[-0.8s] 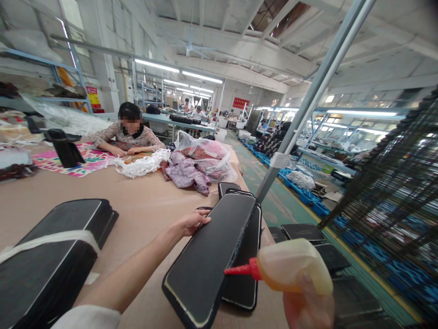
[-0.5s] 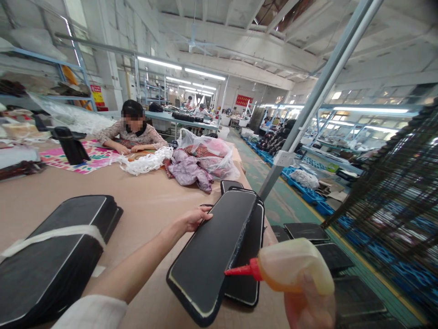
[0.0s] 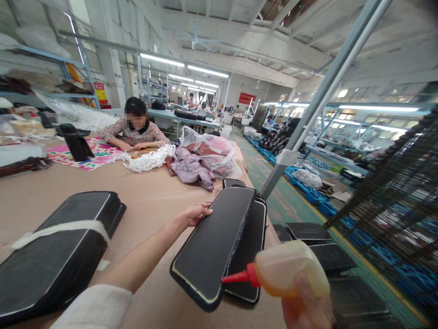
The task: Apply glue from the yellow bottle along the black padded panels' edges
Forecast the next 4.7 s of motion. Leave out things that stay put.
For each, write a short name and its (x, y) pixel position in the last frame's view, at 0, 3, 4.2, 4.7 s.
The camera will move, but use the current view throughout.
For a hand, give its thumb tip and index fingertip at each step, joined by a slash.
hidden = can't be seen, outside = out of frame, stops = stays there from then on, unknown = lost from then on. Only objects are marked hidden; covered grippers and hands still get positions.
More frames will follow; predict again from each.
black padded panel: (215, 245) (222, 231) (209, 223) (211, 222)
yellow glue bottle with red nozzle: (287, 270) (284, 230) (311, 264) (307, 261)
left hand: (216, 214)/(218, 206) (218, 212)/(221, 204) (194, 216)/(194, 211) (196, 215)/(196, 211)
right hand: (300, 268)/(299, 250) (290, 234)/(295, 224) (323, 265)/(323, 260) (317, 261)/(324, 257)

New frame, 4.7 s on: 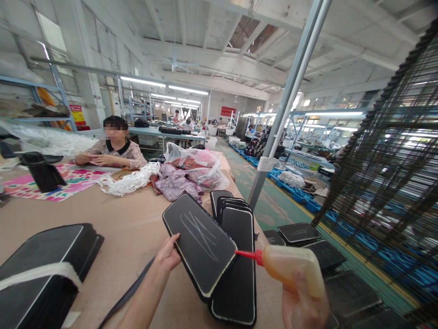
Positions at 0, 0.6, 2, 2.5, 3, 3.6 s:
black padded panel: (199, 241) (200, 242) (199, 237) (194, 235) (205, 235) (288, 273)
yellow glue bottle with red nozzle: (290, 268) (285, 270) (268, 279) (289, 276) (348, 299) outside
left hand: (183, 236)/(182, 232) (183, 236)/(183, 232) (181, 235)/(182, 230) (177, 233)/(177, 228) (187, 231)/(186, 227) (267, 248)/(259, 235)
right hand: (297, 267)/(305, 260) (293, 271)/(300, 263) (271, 281)/(282, 270) (304, 274)/(295, 266) (363, 295)/(345, 289) outside

